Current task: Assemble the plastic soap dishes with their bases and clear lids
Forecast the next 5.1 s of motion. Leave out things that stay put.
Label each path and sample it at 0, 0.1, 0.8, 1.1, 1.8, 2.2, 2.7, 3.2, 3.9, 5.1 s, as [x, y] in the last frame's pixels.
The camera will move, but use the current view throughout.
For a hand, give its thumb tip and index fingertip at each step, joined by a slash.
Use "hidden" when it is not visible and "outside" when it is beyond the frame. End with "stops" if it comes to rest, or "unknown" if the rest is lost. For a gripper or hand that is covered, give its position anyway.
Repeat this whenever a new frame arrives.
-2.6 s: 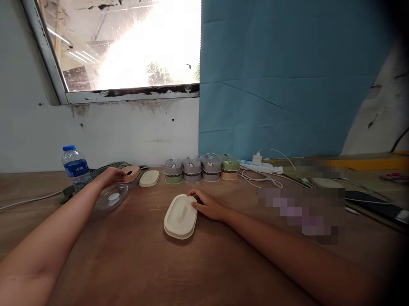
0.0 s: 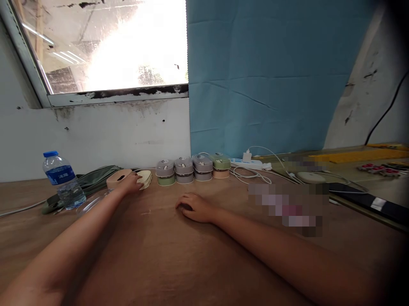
clear soap dish lid: [165, 165] [165, 165] [158, 166] [159, 194] [174, 212] [176, 201] [179, 204] [162, 197] [99, 202] [100, 201]
grey soap dish shell: [165, 171] [165, 171] [158, 171] [157, 202] [165, 224] [169, 230] stops
left hand: [144, 184]/[144, 180] [150, 178]/[147, 171] [162, 175]/[154, 164] [158, 216]/[154, 191] [165, 245]/[166, 202] [161, 215]/[159, 196] [166, 240]/[180, 225] [154, 219]/[166, 210] [93, 216]/[99, 210] [100, 211]/[106, 192]
right hand: [183, 210]/[176, 209] [183, 211]/[176, 209] [186, 209]/[177, 202] [188, 203]/[182, 189] [186, 211]/[179, 191] [186, 190]/[184, 191] [184, 197]/[187, 198] [183, 193]/[182, 201] [181, 201]/[182, 203] [181, 204]/[181, 203]

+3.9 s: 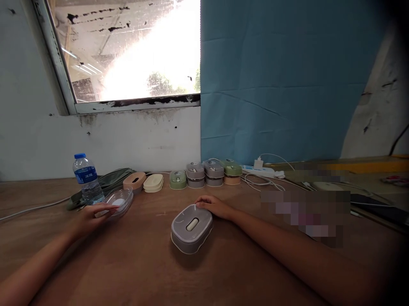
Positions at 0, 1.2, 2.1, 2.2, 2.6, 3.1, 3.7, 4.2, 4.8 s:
grey soap dish shell: [192, 228] [192, 228] [184, 210] [184, 210] [168, 200] [148, 163] [139, 174] [138, 176] [134, 176]
cream soap dish base: hidden hidden [191, 218] [191, 218] [187, 214] [182, 216] stops
left hand: [114, 214]/[119, 208] [121, 209]/[125, 192] [183, 221]/[187, 212] [183, 220]/[187, 212] [167, 199]/[169, 198] [145, 171]/[142, 169] [139, 179]/[136, 180] [137, 181]/[136, 180] [183, 236]/[186, 226]
right hand: [196, 204]/[195, 207] [195, 207]/[194, 206] [196, 199]/[191, 196] [197, 199]/[191, 197] [199, 202]/[192, 196] [197, 207]/[192, 200] stops

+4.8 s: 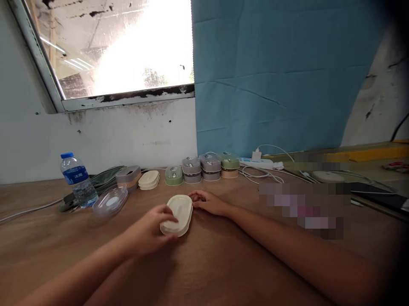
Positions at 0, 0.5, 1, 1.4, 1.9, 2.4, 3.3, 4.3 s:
cream soap dish base: [178, 214] [156, 175] [152, 174] [152, 175] [148, 175] stops
clear soap dish lid: [174, 172] [174, 172] [174, 172] [174, 172] [174, 171] [185, 209] [166, 205] [113, 198]
green soap dish shell: [174, 177] [174, 177] [174, 177] [174, 177] [175, 177] [187, 217] [193, 225] [193, 225]
left hand: [176, 235]/[180, 224] [155, 183]/[157, 182] [148, 178]/[151, 177] [156, 177]/[153, 174] [179, 187]/[179, 176] [181, 235]/[182, 218] [169, 217]/[171, 214] [115, 200]/[119, 199]
right hand: [193, 205]/[187, 198] [194, 205]/[188, 198] [194, 206]/[188, 200] [194, 206]/[188, 201] [195, 203]/[190, 198] [205, 207]/[197, 192] [207, 211]/[199, 199] [207, 211]/[199, 203]

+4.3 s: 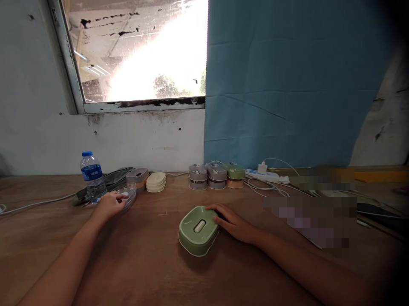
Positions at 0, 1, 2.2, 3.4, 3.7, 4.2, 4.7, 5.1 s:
green soap dish shell: [199, 229] [199, 225] [196, 220] [161, 202] [151, 201] [147, 199] stops
cream soap dish base: [199, 227] [199, 222] [196, 219] [195, 229] stops
left hand: [126, 199]/[128, 198] [193, 247]/[197, 230] [189, 232]/[194, 227] [167, 209]/[163, 208] [158, 205]/[153, 206] [149, 209]/[149, 206] [147, 209]/[148, 203] [141, 209]/[148, 206]
right hand: [213, 217]/[205, 209] [213, 222]/[204, 208] [213, 220]/[206, 203] [214, 227]/[207, 207] stops

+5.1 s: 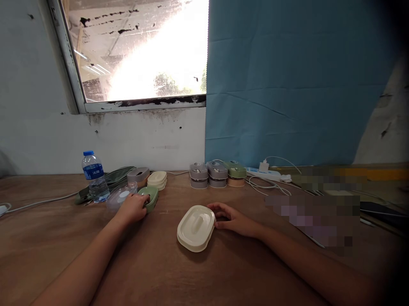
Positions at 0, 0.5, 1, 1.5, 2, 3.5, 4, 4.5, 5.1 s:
cream soap dish base: [196, 228] [197, 228] [178, 186] [161, 174] [157, 175] stops
clear soap dish lid: [199, 167] [199, 167] [199, 167] [199, 167] [199, 167] [192, 217] [200, 205] [212, 194] [208, 201]
grey soap dish shell: [199, 173] [199, 173] [199, 173] [199, 173] [199, 173] [192, 225] [199, 229] [205, 236] [205, 236]
cream soap dish base: hidden hidden hidden hidden hidden [191, 223] [198, 227] [204, 233] [204, 233]
left hand: [142, 208]/[149, 204] [182, 231]/[189, 226] [176, 198]/[179, 197] [159, 178]/[161, 179] [174, 207]/[178, 200] [180, 236]/[183, 203] [182, 248]/[184, 205] [182, 237]/[193, 219] [180, 247]/[192, 219]
right hand: [215, 226]/[207, 208] [214, 225]/[208, 209] [215, 219]/[210, 205] [214, 222]/[210, 209] [215, 221]/[210, 211] [205, 243]/[200, 219] [210, 213]/[208, 201] [226, 192]/[218, 198] [219, 199]/[214, 201]

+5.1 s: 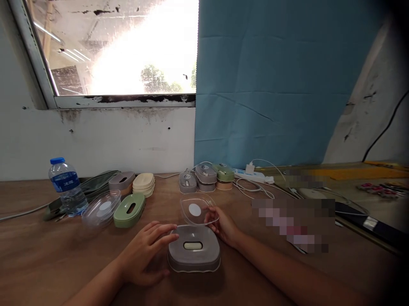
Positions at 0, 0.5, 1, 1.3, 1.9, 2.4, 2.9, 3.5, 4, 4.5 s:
clear soap dish lid: [197, 210] [196, 226] [162, 201] [124, 182] [102, 207] [97, 211] stops
grey soap dish shell: [194, 249] [194, 249] [194, 249] [194, 249] [194, 249] [195, 249] [183, 222] [183, 222] [179, 218] [172, 201]
cream soap dish base: [193, 247] [193, 247] [193, 247] [193, 247] [193, 247] [192, 246] [188, 240] [184, 234] [181, 236] [180, 230]
left hand: [167, 269]/[180, 237] [187, 244]/[194, 241] [165, 213]/[169, 209] [130, 189]/[131, 185] [100, 213]/[102, 210] [183, 280]/[192, 242] [180, 235]/[170, 227] [179, 232]/[168, 227] [174, 224]/[166, 224] [165, 211]/[162, 213]
right hand: [208, 207]/[203, 209] [203, 204]/[200, 212] [205, 203]/[201, 216] [202, 210]/[201, 218] [200, 213]/[201, 219] [200, 214]/[200, 219] [195, 229]/[191, 207] [196, 233]/[192, 208] [197, 244]/[191, 206] [196, 237]/[192, 205]

